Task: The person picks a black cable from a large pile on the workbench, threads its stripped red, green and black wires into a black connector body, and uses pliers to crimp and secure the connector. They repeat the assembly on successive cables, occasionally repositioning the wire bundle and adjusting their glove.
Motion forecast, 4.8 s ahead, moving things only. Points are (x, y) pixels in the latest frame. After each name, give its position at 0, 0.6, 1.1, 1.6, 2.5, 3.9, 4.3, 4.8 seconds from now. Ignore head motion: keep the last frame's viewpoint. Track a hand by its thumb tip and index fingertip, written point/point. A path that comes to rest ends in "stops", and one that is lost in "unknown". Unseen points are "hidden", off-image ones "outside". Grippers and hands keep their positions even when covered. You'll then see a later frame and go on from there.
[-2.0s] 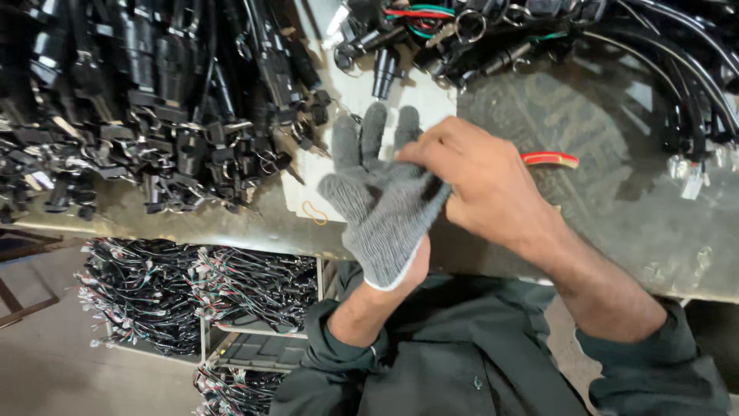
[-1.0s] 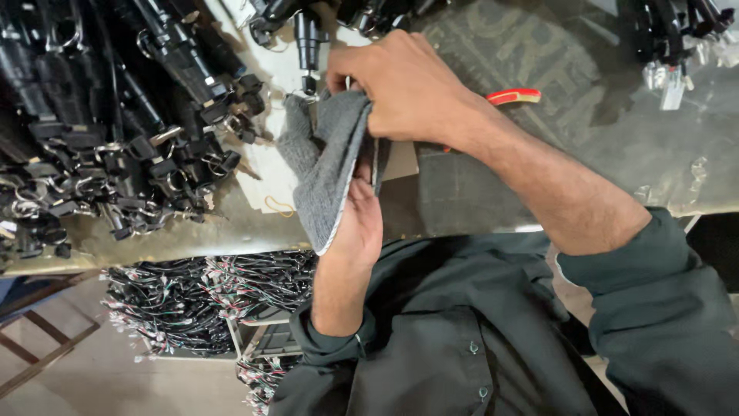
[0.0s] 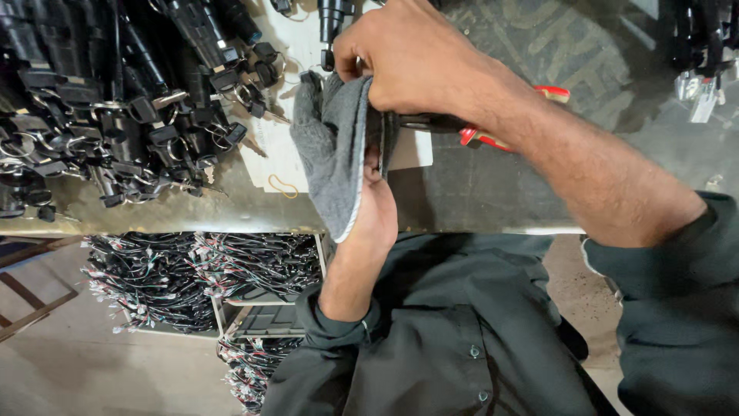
left hand: (361, 154)/(348, 138) (408, 195)/(386, 171) (381, 207)/(361, 180) (294, 179)/(344, 120) (352, 187)/(369, 131) (374, 165)/(398, 126) (315, 168)/(355, 109) (351, 185)/(394, 121)
right hand: (381, 86)/(355, 71) (399, 178)/(393, 103) (450, 21)/(453, 36) (462, 33)/(456, 50) (514, 64)/(490, 88) (425, 137)/(443, 96) (464, 185)/(450, 94) (459, 172)/(479, 122)

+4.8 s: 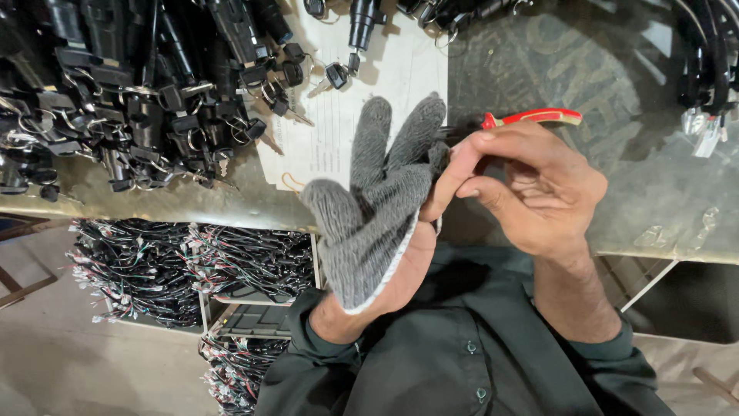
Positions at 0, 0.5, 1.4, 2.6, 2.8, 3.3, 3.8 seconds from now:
left hand: (367, 189)/(413, 130) (419, 215)/(417, 136) (328, 190)/(392, 123) (304, 195)/(392, 123) (320, 182)/(400, 119) (401, 227)/(377, 190) (379, 198)/(358, 167)
right hand: (468, 184)/(493, 138) (456, 184)/(475, 173) (530, 159)/(512, 163) (431, 224)/(422, 181) (433, 208)/(445, 181) (437, 208)/(460, 211) (405, 236)/(412, 237)

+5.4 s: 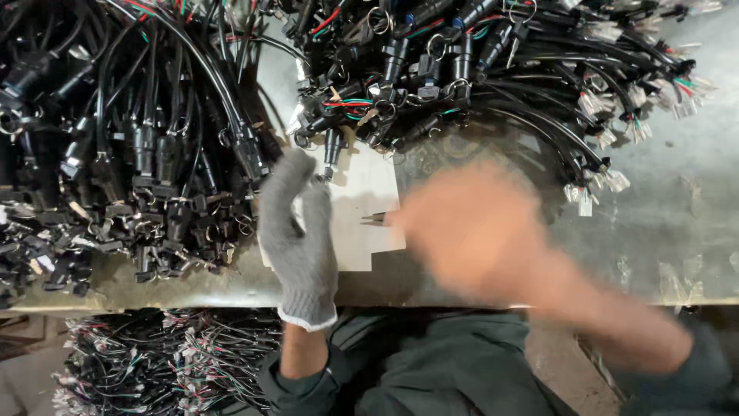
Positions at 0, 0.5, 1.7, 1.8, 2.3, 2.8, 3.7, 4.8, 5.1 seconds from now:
black cable with key switch body: hidden hidden (364, 213) (375, 218) (377, 213) (378, 207) (324, 250) (280, 302) (364, 173)
left hand: (326, 190)/(302, 156) (325, 205)/(304, 171) (349, 230)/(373, 216) (389, 237)/(395, 215) (530, 362)/(533, 339) (383, 227)/(390, 198) (412, 263)/(382, 201) (413, 301)/(419, 272) (408, 245)/(416, 218)

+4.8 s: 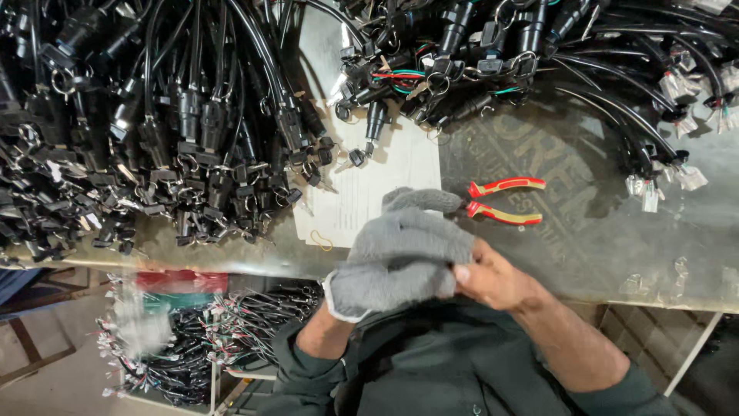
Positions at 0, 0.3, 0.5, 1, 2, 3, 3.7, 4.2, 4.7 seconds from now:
red and yellow needle-nose pliers: (480, 200) (480, 200) (480, 200) (512, 199) (468, 236) (481, 244) (475, 200) (476, 184) (476, 184)
black cable with key switch body: (312, 275) (402, 151) (399, 138) (466, 161) (456, 174) (533, 226) (287, 231) hidden hidden
left hand: (448, 286)/(456, 257) (445, 228)/(455, 201) (421, 217)/(420, 180) (427, 237)/(444, 219) (447, 272)/(420, 209) (447, 305)/(460, 234) (337, 230)/(288, 177) (403, 96)/(394, 34) (238, 187)/(274, 192)
right hand: (459, 272)/(418, 232) (462, 227)/(459, 201) (445, 242)/(458, 194) (494, 222)/(506, 197) (458, 245)/(463, 220) (431, 247)/(456, 233) (451, 235)/(484, 173) (492, 64)/(483, 30) (531, 19)/(543, 26)

